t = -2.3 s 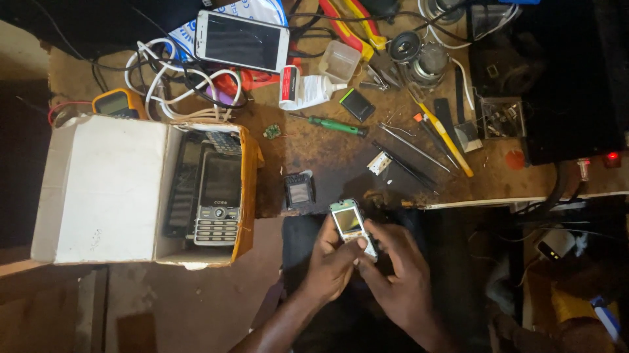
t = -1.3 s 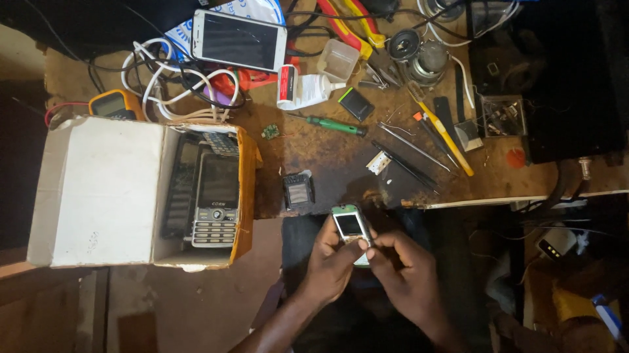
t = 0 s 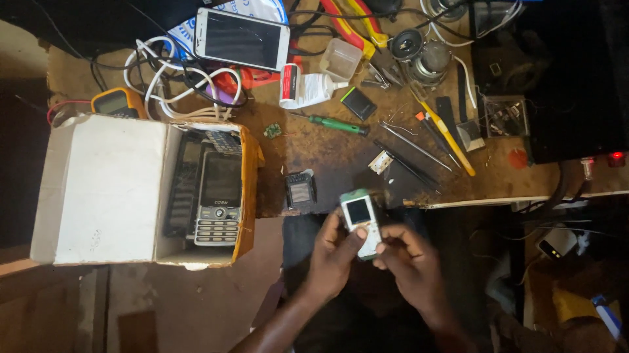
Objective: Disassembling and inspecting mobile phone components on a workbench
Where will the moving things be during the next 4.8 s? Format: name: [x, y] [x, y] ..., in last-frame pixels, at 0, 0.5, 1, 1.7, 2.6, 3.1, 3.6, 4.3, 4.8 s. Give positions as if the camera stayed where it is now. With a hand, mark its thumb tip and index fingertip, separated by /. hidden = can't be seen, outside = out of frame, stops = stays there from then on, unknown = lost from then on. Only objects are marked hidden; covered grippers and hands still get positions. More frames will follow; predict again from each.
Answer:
green and white phone board with screen: [362, 225] [376, 221] [354, 231] [340, 245] [320, 214] [319, 208] [324, 207] [328, 209] [335, 208]
black plastic screen frame: [301, 188] [301, 188] [301, 188] [302, 186] [349, 168] [351, 160] stops
small white keypad membrane: [380, 162] [380, 162] [380, 162] [380, 162] [380, 162] [380, 162] [374, 142] [354, 37] [354, 37]
black tweezers: [407, 166] [407, 166] [407, 166] [407, 166] [407, 166] [407, 166] [407, 166] [407, 166] [401, 142]
silver metal tweezers: [416, 146] [416, 146] [416, 146] [416, 146] [416, 146] [416, 146] [416, 146] [416, 146] [400, 132]
left hand: [363, 232]/[362, 208] [376, 240]/[375, 237] [363, 240]/[363, 211] [348, 250]/[344, 233] [330, 217]/[324, 200] [329, 214]/[319, 196] [333, 214]/[326, 196] [337, 217]/[329, 192] [340, 218]/[334, 190]
right hand: [380, 247]/[377, 237] [387, 243]/[385, 233] [375, 252]/[364, 239] [325, 214]/[306, 198] [358, 176]/[357, 168] [419, 178]/[412, 168] [384, 146]/[377, 144] [404, 180]/[401, 173] [418, 152]/[421, 143]

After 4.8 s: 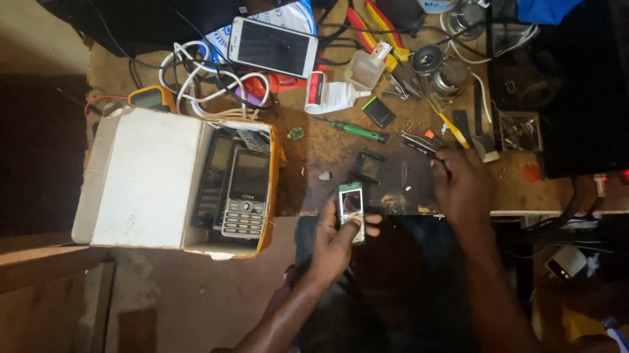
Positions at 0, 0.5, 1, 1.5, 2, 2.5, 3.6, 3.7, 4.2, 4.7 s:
green and white phone board with screen: [352, 213] [356, 213] [353, 213] [360, 215] [366, 203] [372, 171] [366, 176] stops
black plastic screen frame: [369, 167] [369, 167] [369, 167] [374, 160] [419, 149] stops
black tweezers: [425, 150] [445, 151] [444, 158] stops
silver metal tweezers: [420, 142] [438, 141] stops
orange cardboard box with white lid: [193, 183] [193, 183] [193, 183] [193, 183] [193, 183] [193, 183] [193, 183] [193, 183] [221, 175] [243, 176]
left hand: [357, 223]/[351, 195] [361, 226]/[357, 195] [360, 222]/[354, 191] [364, 223]/[355, 196] [369, 235]/[349, 183] [369, 227]/[346, 185] [236, 267]/[227, 256] [181, 264]/[170, 263] [186, 228]/[180, 217] [173, 224]/[160, 208]
right hand: [434, 163]/[438, 155] [444, 174]/[438, 166] [438, 168]/[433, 163] [382, 176]/[377, 168] [392, 219]/[394, 193] [379, 190]/[389, 164] [395, 182]/[395, 175] [370, 191]/[375, 184] [295, 203]/[300, 171] [314, 206]/[307, 173]

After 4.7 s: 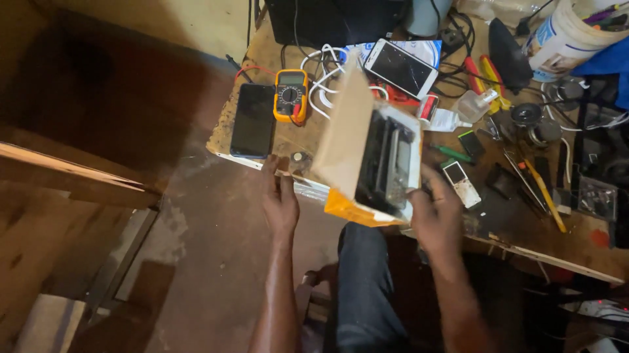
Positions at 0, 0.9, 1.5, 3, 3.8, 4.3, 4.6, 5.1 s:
orange cardboard box with white lid: [369, 149] [303, 140] stops
silver keypad phone: [399, 175] [399, 175] [344, 141] [384, 178] [391, 182] [372, 170] [376, 159] [384, 152]
black keypad phone: hidden hidden hidden [339, 150] [339, 150] [339, 150] [339, 150] [346, 138]
left hand: [283, 175]/[276, 159] [250, 184]/[251, 181] [339, 167]/[323, 154] [396, 215]/[377, 192] [391, 225]/[385, 214] [386, 213]/[370, 190] [390, 221]/[389, 203] [380, 229]/[380, 213]
right hand: [413, 191]/[414, 164] [346, 169]/[361, 141] [356, 194]/[348, 175] [392, 185]/[391, 169] [400, 191]/[408, 169] [382, 179]/[386, 164] [387, 166]/[378, 155] [309, 172]/[322, 155]

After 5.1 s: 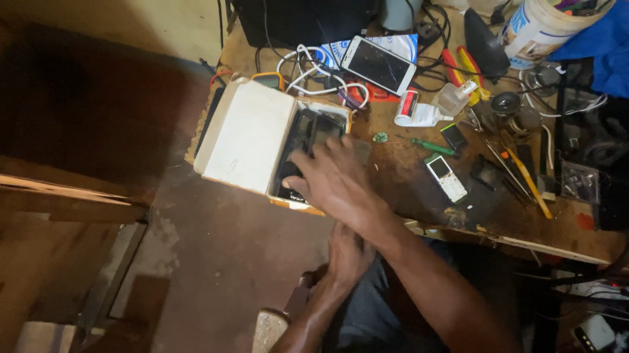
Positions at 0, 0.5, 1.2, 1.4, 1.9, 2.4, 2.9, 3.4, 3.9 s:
black keypad phone: [322, 142] [361, 152] [354, 170] [354, 170] [347, 174] stops
black smartphone with white label: hidden [302, 152] [302, 152] [302, 152] [302, 152] [305, 139] [357, 143] [389, 169] [358, 170]
left hand: [367, 230]/[366, 213] [369, 220]/[370, 207] [353, 221]/[355, 215] [356, 222]/[353, 201] [371, 236]/[364, 225] [373, 234]/[364, 223] [369, 219]/[370, 217] [357, 218]/[355, 203] [363, 225]/[360, 212]
right hand: [286, 179]/[300, 161] [392, 155]/[398, 156] [359, 185]/[365, 181] [358, 185]/[363, 178] [300, 188]/[298, 173] [290, 177]/[284, 156] [393, 144]/[401, 125] [417, 191]/[427, 191] [370, 194]/[372, 193]

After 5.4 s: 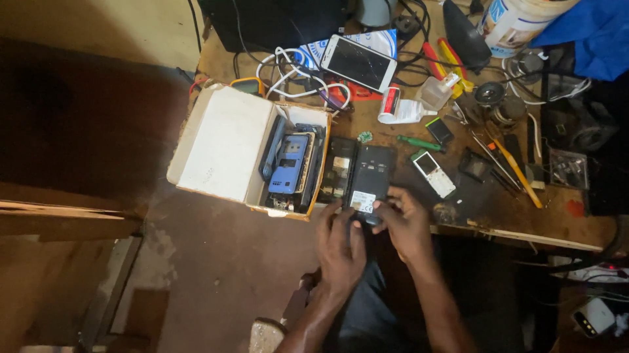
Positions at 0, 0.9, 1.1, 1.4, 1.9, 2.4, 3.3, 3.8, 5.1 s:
black smartphone with white label: [371, 183] [378, 166] stops
small blue circuit board: hidden hidden hidden hidden hidden hidden [362, 187] [376, 199] [496, 211]
left hand: [354, 224]/[353, 207] [372, 230]/[385, 218] [379, 230]/[375, 212] [375, 229]/[372, 215] [373, 226]/[370, 214] [373, 227]/[371, 213] [377, 227]/[373, 214] [378, 226]/[373, 215] [449, 243]/[454, 229]
right hand: [375, 203]/[381, 192] [377, 143]/[361, 121] [356, 134]/[342, 129] [314, 127]/[318, 127] [311, 124]/[315, 128] [312, 131]/[314, 132] [382, 206]/[382, 203] [393, 214]/[396, 215] [503, 222]/[498, 214]

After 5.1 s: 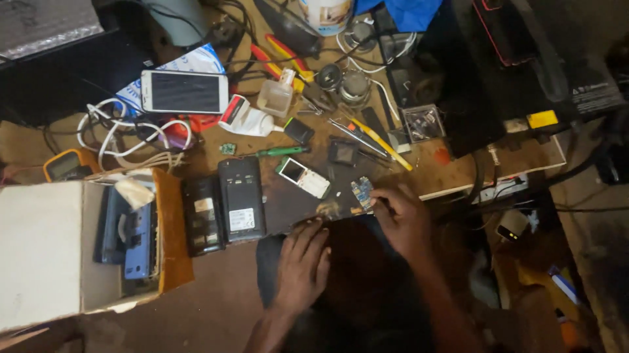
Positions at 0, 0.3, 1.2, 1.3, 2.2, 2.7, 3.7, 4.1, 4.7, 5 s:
small blue circuit board: [364, 193] [364, 191] [360, 197] [360, 197] [360, 197] [355, 191] [308, 253] [292, 267] [291, 272] [295, 275]
left hand: [326, 249]/[327, 231] [325, 247]/[326, 229] [284, 258]/[287, 246] [275, 263]/[279, 248] [276, 262]/[280, 248] [276, 263]/[281, 249] [266, 267]/[296, 255] [266, 272]/[282, 270] [268, 275]/[286, 272] [270, 278]/[288, 274]
right hand: [375, 200]/[370, 193] [379, 198]/[375, 192] [402, 197]/[395, 190] [404, 197]/[398, 190] [378, 201]/[377, 192] [355, 212]/[367, 187] [321, 270]/[325, 243] [305, 283]/[304, 253] [313, 271]/[312, 247] [317, 267]/[318, 238]

